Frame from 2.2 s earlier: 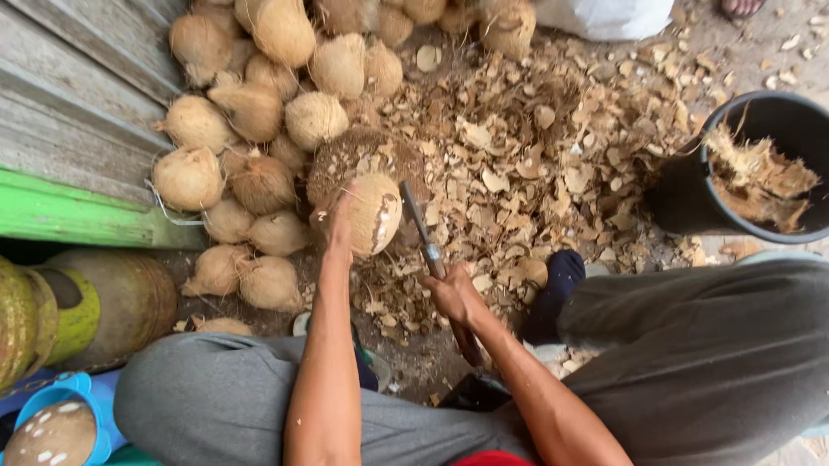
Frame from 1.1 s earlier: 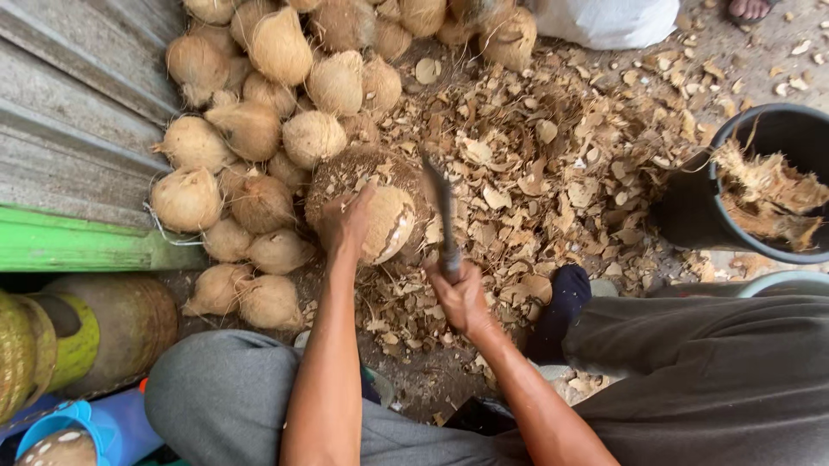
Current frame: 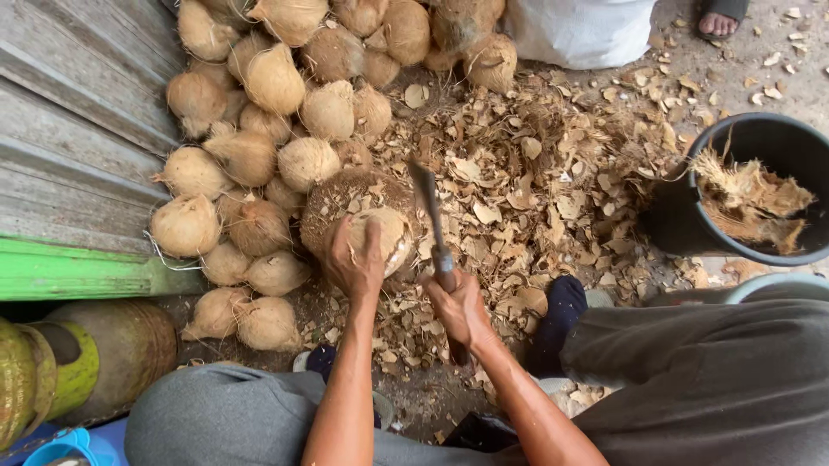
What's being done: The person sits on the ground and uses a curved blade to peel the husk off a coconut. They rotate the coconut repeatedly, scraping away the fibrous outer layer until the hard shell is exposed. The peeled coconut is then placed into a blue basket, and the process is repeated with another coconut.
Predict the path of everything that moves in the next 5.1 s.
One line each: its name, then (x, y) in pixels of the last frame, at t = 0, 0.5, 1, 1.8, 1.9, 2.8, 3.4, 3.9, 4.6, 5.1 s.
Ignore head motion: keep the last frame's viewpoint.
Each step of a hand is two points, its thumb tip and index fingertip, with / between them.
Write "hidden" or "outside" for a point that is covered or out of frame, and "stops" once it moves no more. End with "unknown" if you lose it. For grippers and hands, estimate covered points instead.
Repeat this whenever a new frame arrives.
partly shelled coconut: (378, 242) (375, 240) (358, 243) (340, 252) (339, 260) (332, 254) (337, 247) (345, 264) (346, 250) (356, 229)
wooden-handled machete: (443, 259) (452, 249) (417, 268) (407, 264) (408, 263) (395, 274) (410, 275) (404, 288) (416, 277) (427, 258)
left hand: (370, 213)/(349, 208) (372, 215)/(352, 209) (351, 230)/(336, 223) (339, 248)/(321, 238) (335, 241)/(313, 237) (311, 237)/(320, 231) (313, 236)/(315, 230) (334, 236)/(311, 235) (337, 238)/(312, 232) (347, 189)/(326, 205)
right hand: (427, 275)/(440, 290) (434, 263)/(446, 283) (408, 298)/(427, 307) (399, 292)/(414, 305) (402, 286)/(410, 296) (412, 288)/(413, 297) (405, 289)/(414, 302) (398, 289)/(410, 304) (410, 306)/(432, 293) (411, 275)/(431, 291)

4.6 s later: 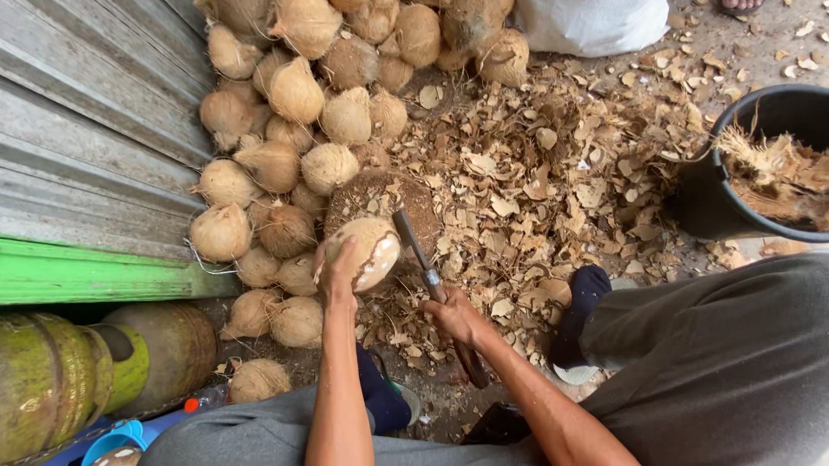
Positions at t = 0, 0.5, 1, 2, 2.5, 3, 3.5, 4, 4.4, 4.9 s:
partly shelled coconut: (363, 254) (372, 233) (374, 232) (364, 255) (363, 258) (359, 248) (359, 255) stops
wooden-handled machete: (431, 278) (440, 261) (432, 262) (437, 262) (419, 285) (429, 262) (427, 267) (419, 272) stops
left hand: (354, 242)/(331, 236) (362, 195)/(342, 210) (361, 195)/(338, 216) (347, 221)/(340, 215) (350, 239)/(347, 244) (342, 239)/(338, 237) (340, 236)/(331, 236) (340, 231)/(334, 235) (341, 247)/(334, 243) (334, 237)/(329, 234)
right hand: (426, 308)/(448, 295) (424, 277)/(444, 292) (416, 280)/(436, 296) (428, 280)/(419, 281) (421, 297)/(410, 274) (422, 285)/(430, 288) (411, 284)/(425, 300) (405, 291)/(421, 305) (412, 304)/(419, 307) (411, 296)/(418, 301)

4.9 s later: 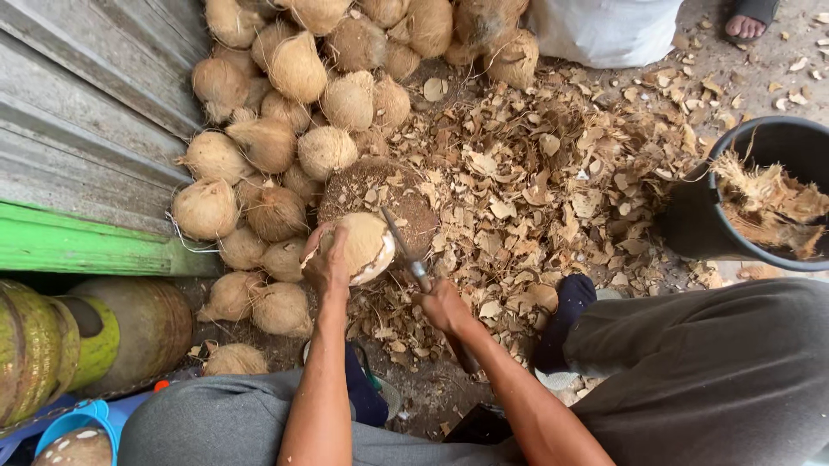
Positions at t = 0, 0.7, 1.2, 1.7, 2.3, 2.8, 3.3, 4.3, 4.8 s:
partly shelled coconut: (358, 247) (358, 261) (360, 261) (360, 239) (370, 226) (371, 218) (369, 223) (358, 244) (363, 240)
wooden-handled machete: (418, 271) (425, 275) (422, 281) (429, 275) (438, 259) (455, 243) (429, 263) (429, 268) (438, 271)
left hand: (340, 229)/(334, 226) (332, 240)/(332, 238) (351, 240)/(324, 240) (342, 215)/(329, 219) (355, 184)/(347, 193) (355, 189)/(348, 200) (353, 183)/(350, 192) (341, 211)/(336, 212) (344, 211)/(331, 214)
right hand: (414, 294)/(420, 300) (422, 305)/(426, 314) (412, 303)/(424, 309) (419, 301)/(431, 302) (421, 270)/(432, 286) (428, 265)/(435, 287) (416, 274)/(423, 297) (412, 285)/(411, 275) (415, 278)/(418, 291)

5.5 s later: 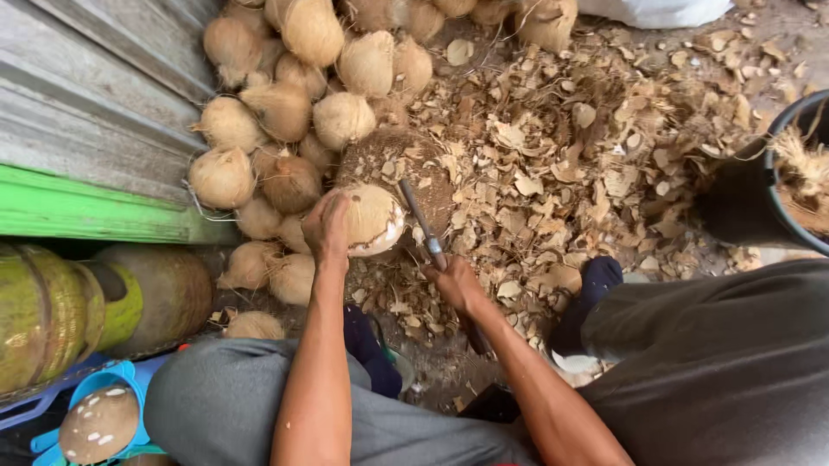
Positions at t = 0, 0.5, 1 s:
partly shelled coconut: (367, 220) (357, 234) (369, 223)
wooden-handled machete: (434, 246) (422, 258) (432, 253)
left hand: (338, 206)/(337, 201) (337, 210)/(332, 215) (362, 195)/(343, 210)
right hand: (423, 273)/(434, 288) (411, 285)/(426, 288) (429, 271)/(439, 285)

